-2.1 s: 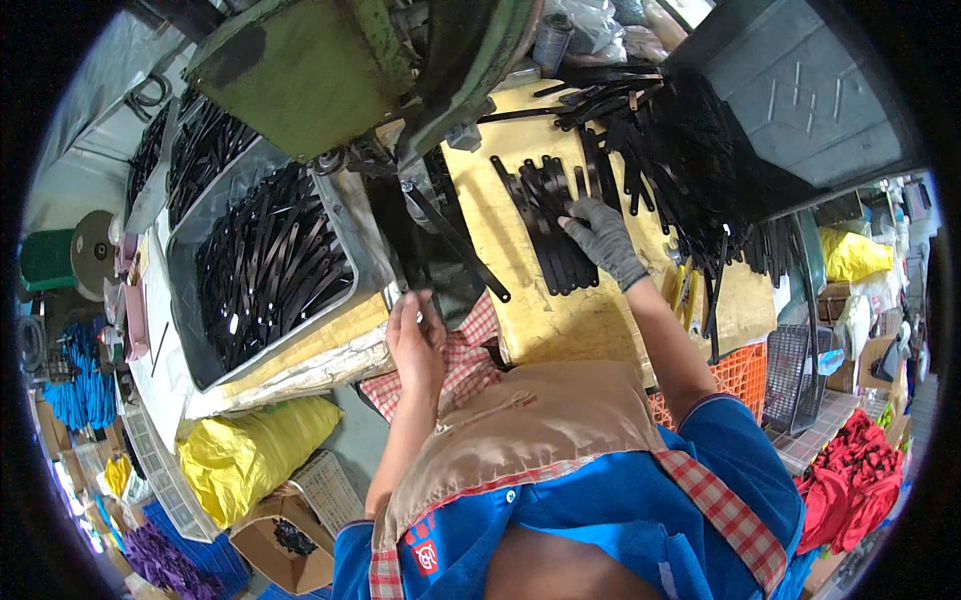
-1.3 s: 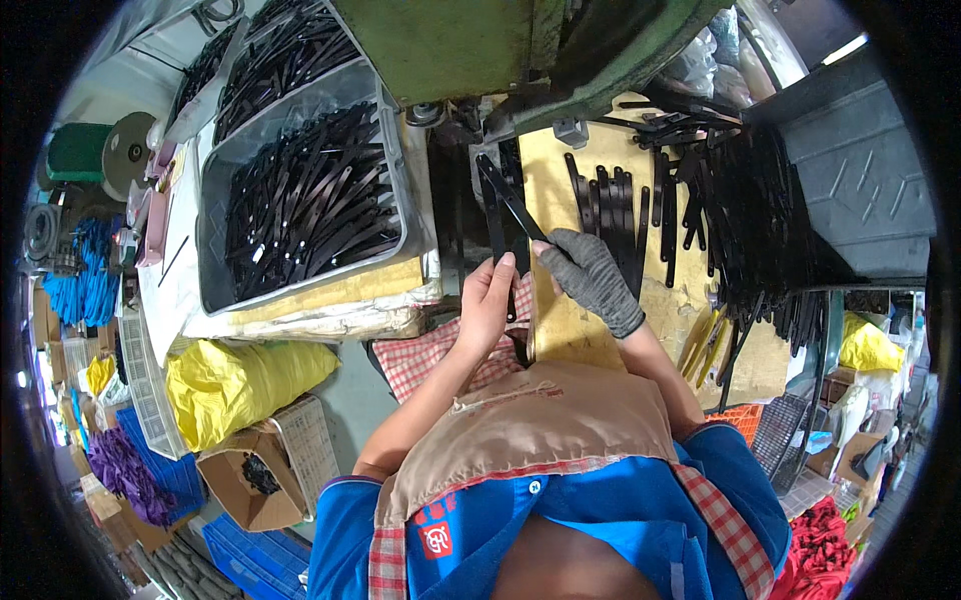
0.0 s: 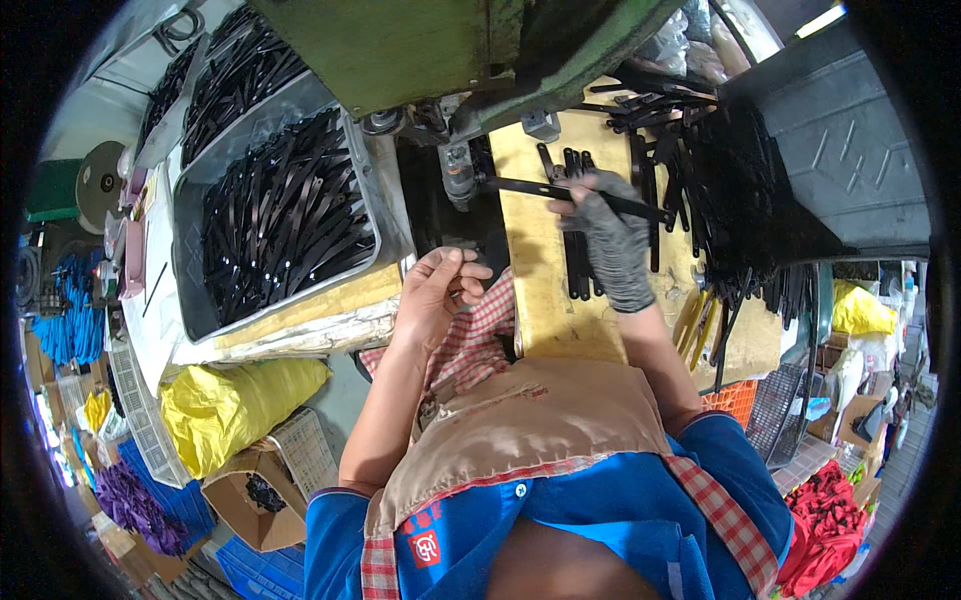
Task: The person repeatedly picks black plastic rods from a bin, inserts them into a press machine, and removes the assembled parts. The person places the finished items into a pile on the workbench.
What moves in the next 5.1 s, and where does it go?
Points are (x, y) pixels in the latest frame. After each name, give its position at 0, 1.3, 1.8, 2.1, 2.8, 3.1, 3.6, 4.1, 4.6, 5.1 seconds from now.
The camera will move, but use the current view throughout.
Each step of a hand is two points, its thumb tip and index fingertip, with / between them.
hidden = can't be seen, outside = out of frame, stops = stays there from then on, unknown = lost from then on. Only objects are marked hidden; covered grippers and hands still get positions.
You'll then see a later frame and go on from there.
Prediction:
black flat strip: (571, 196) (478, 234) (470, 235) (462, 233) hidden hidden hidden hidden hidden hidden
black flat strip: hidden (519, 211) (499, 211) (499, 214) hidden hidden hidden hidden hidden hidden
black flat strip: hidden (533, 193) (517, 198) (510, 198) (487, 230) (487, 230) (487, 230) (487, 230) (476, 229) (287, 225)
black flat strip: hidden hidden hidden hidden (604, 210) (607, 210) (583, 185) (545, 172) (508, 201) (294, 224)
left hand: (452, 251)/(468, 255) (421, 178)/(442, 184) (485, 259)/(500, 284) (472, 259)/(484, 288) (399, 215)/(412, 208) (432, 144)/(431, 148) (411, 149)/(420, 155) (480, 237)/(505, 251) (486, 252)/(506, 283) (328, 222)/(347, 214)
right hand: (586, 187)/(580, 183) (544, 232)/(544, 240) (516, 229)/(519, 239) (519, 228)/(514, 240) (588, 223)/(607, 213) (611, 217)/(618, 215) (555, 181)/(562, 182) (506, 163)/(508, 161) (520, 211)/(506, 220) (608, 224)/(623, 221)

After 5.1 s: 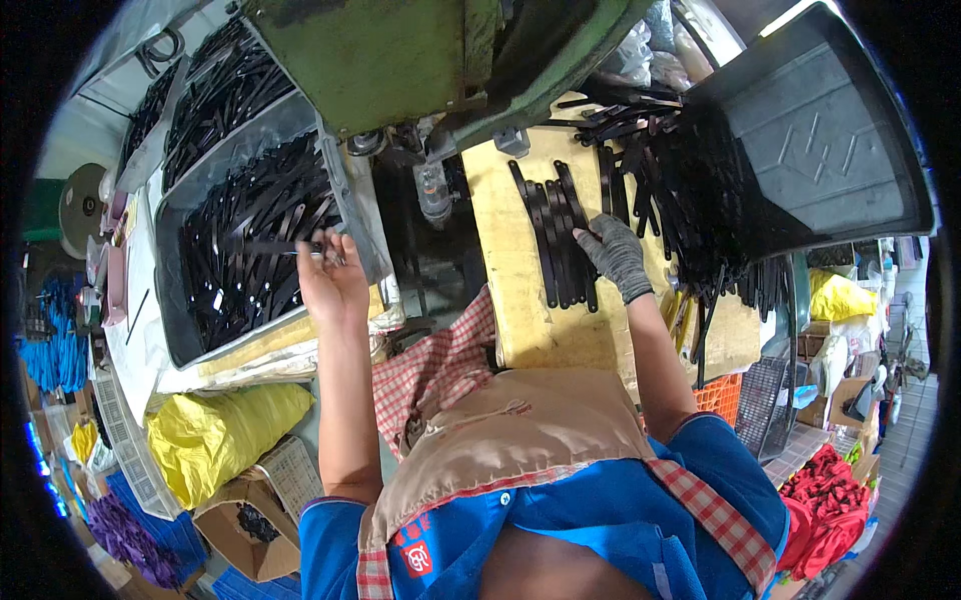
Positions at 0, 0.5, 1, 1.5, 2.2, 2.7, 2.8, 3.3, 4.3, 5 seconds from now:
black flat strip: (578, 225) (493, 227) (472, 244) (472, 244) (472, 244) (472, 244) (469, 245) (448, 250) hidden hidden
black flat strip: hidden hidden hidden hidden (626, 201) (471, 216) (466, 215) (461, 222) hidden hidden
black flat strip: hidden hidden hidden hidden hidden (481, 208) (478, 208) (468, 206) (457, 232) (465, 247)
black flat strip: hidden hidden hidden hidden hidden (491, 204) (486, 204) (476, 204) (465, 214) (501, 212)
black flat strip: hidden hidden hidden hidden hidden (500, 200) (496, 201) (489, 202) (479, 211) (516, 206)
left hand: (309, 245)/(327, 237) (396, 255)/(412, 244) (395, 177)/(403, 172) (414, 167)/(420, 167) (417, 275)/(421, 259) (450, 258)/(465, 262) (459, 251)/(475, 265) (463, 278)/(476, 300) (370, 263)/(383, 244) (395, 172)/(400, 176)
right hand: (579, 234)/(594, 230) (525, 247)/(526, 253) (544, 236)/(554, 229) (565, 253)/(592, 229) (600, 224)/(602, 219) (496, 246)/(487, 246) (487, 243)/(482, 244) (486, 245)/(480, 244) (480, 250)/(464, 256) (519, 242)/(508, 247)

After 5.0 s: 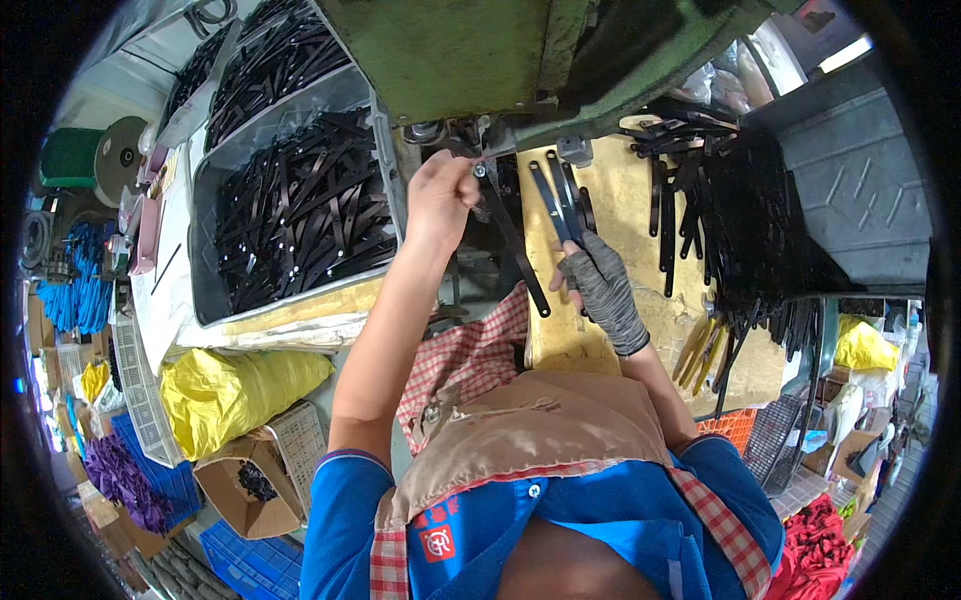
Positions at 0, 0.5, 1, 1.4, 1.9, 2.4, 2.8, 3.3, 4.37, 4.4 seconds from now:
black flat strip: (514, 243) (514, 243) (477, 234) hidden hidden hidden hidden hidden hidden hidden
black flat strip: (554, 214) (524, 225) (520, 242) hidden hidden hidden hidden hidden hidden hidden
black flat strip: (569, 210) (546, 215) (545, 210) (512, 226) (498, 216) (493, 249) (493, 249) (493, 245) hidden hidden
black flat strip: hidden hidden hidden (592, 248) (592, 248) (592, 248) (606, 240) (516, 215) hidden hidden
left hand: (452, 158)/(456, 162) (492, 262)/(512, 266) (482, 258)/(504, 292) (440, 245)/(442, 220) (466, 255)/(462, 220) (456, 262)/(460, 253) (479, 261)/(495, 261) (499, 270)/(513, 297) (231, 284)/(224, 279) (211, 295)/(208, 288)
right hand: (568, 248)/(557, 250) (543, 250)/(537, 255) (551, 244)/(534, 252) (516, 257)/(501, 263) (489, 271)/(491, 255) (509, 168)/(519, 165) (606, 246)/(614, 245) (533, 239)/(541, 238) (536, 260)/(537, 277) (533, 261)/(536, 277)

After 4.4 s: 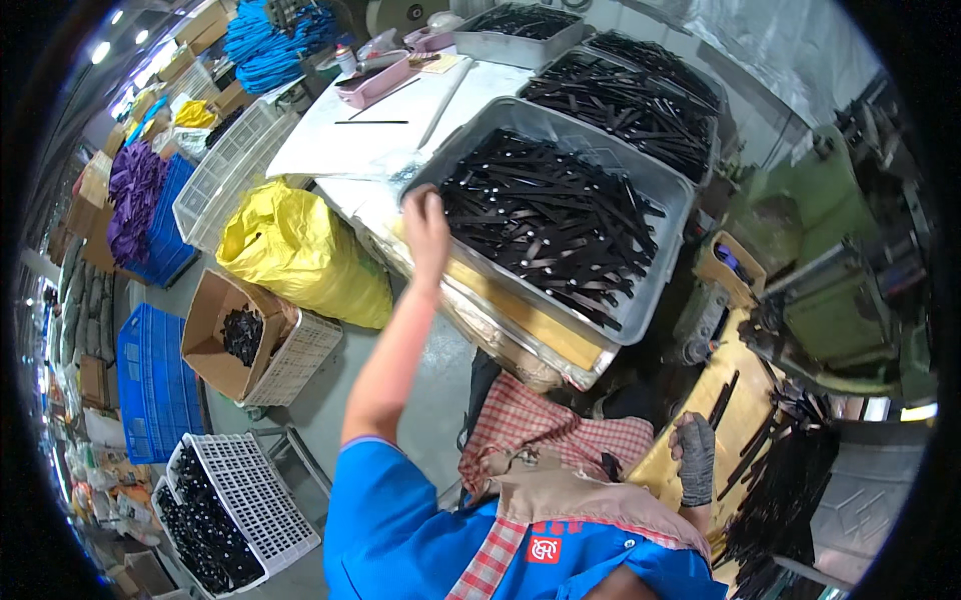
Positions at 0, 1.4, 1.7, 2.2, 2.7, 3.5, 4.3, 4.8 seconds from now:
black flat strip: hidden hidden hidden hidden hidden (754, 423) (689, 388) (689, 388)
bunch of black flat strips: hidden (788, 461) (788, 435) (757, 440) (732, 456) (780, 464) (780, 464) hidden
left hand: (446, 202)/(442, 193) (374, 155)/(384, 161) (343, 209)/(346, 220) (592, 330)/(592, 352) (643, 394)/(625, 419) (662, 378)/(649, 394) (718, 330)/(712, 334) (702, 316)/(696, 331)
right hand: (691, 416)/(678, 426) (769, 470)/(779, 481) (775, 423)/(794, 430) (724, 446)/(743, 431) (722, 443)/(735, 446) (750, 407)/(749, 404) (728, 426)/(739, 429) (758, 416)/(755, 418)

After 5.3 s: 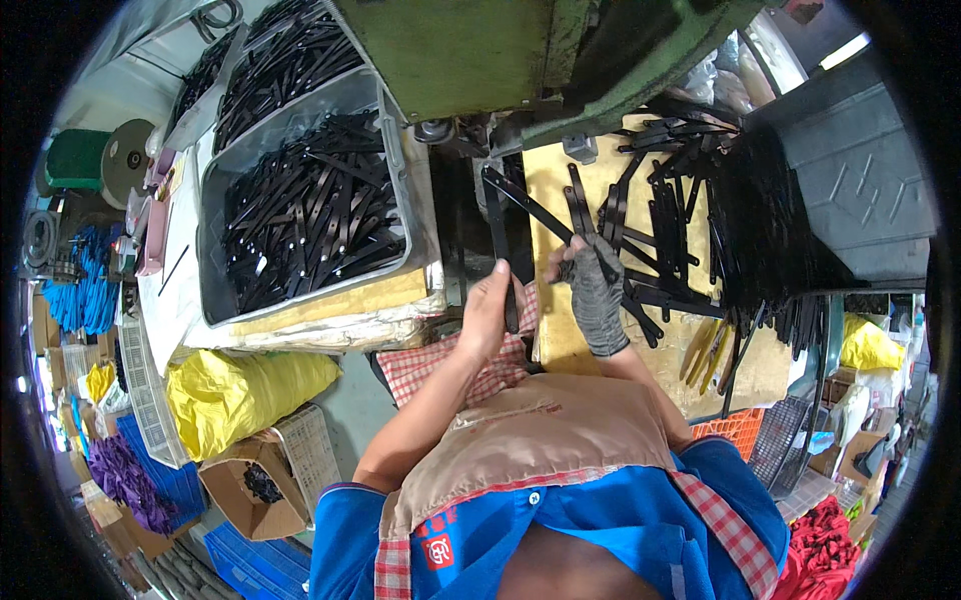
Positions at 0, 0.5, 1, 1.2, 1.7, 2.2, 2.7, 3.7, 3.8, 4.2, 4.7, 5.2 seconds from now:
black flat strip: (502, 247) (424, 215) hidden hidden hidden hidden hidden hidden hidden hidden hidden hidden
black flat strip: (544, 216) (474, 188) hidden hidden hidden hidden hidden hidden hidden hidden hidden hidden
black flat strip: hidden hidden (642, 222) (593, 209) (584, 197) (559, 232) (493, 247) (495, 246) (483, 240) hidden hidden hidden
black flat strip: hidden hidden hidden hidden hidden hidden (618, 216) (532, 215) (545, 222) hidden hidden hidden
black flat strip: hidden hidden hidden hidden hidden hidden hidden hidden hidden (630, 246) (519, 227) (510, 248)
left hand: (500, 261)/(520, 296) (432, 237)/(463, 272) (461, 259)/(475, 260) (484, 259)/(497, 271) (466, 167)/(474, 169) (477, 161)/(479, 163) (435, 195)/(447, 195) (494, 265)/(503, 308) (479, 261)/(490, 305) (405, 234)/(423, 226) (457, 218)/(473, 213) (492, 159)/(496, 170)
right hand: (579, 241)/(565, 252) (590, 253)/(608, 244) (645, 222)/(642, 225) (612, 206)/(605, 206) (577, 192)/(573, 192) (547, 239)/(559, 225) (613, 227)/(621, 229) (562, 254)/(547, 261) (571, 284)/(574, 275) (619, 268)/(624, 259) (528, 244)/(535, 237) (583, 236)/(598, 224)

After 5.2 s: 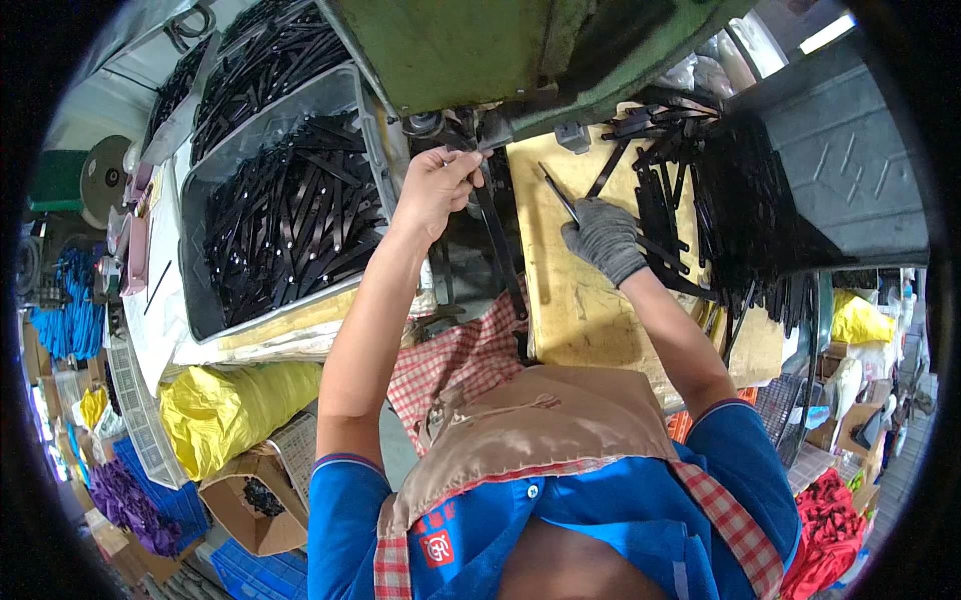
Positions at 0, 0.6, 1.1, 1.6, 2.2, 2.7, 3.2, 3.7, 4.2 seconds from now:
black flat strip: (565, 201) (522, 232) (521, 238) hidden hidden hidden hidden hidden hidden
black flat strip: (571, 206) (526, 205) (528, 207) (500, 241) (500, 241) (500, 241) (500, 241) (496, 241) hidden
black flat strip: hidden hidden hidden hidden hidden (632, 209) (554, 177) (534, 220) hidden
left hand: (475, 154)/(479, 165) (486, 235)/(513, 262) (493, 269)/(506, 306) (427, 260)/(437, 253) (433, 168)/(456, 169) (473, 155)/(485, 164) (460, 215)/(483, 228) (506, 263)/(518, 296) (396, 226)/(413, 215)
right hand: (569, 227)/(583, 214) (514, 220)/(518, 231) (531, 236)/(530, 242) (542, 255)/(544, 241) (602, 249)/(611, 238) (655, 186)/(650, 193) (601, 183)/(599, 180) (581, 251)/(568, 264) (610, 238)/(617, 231)

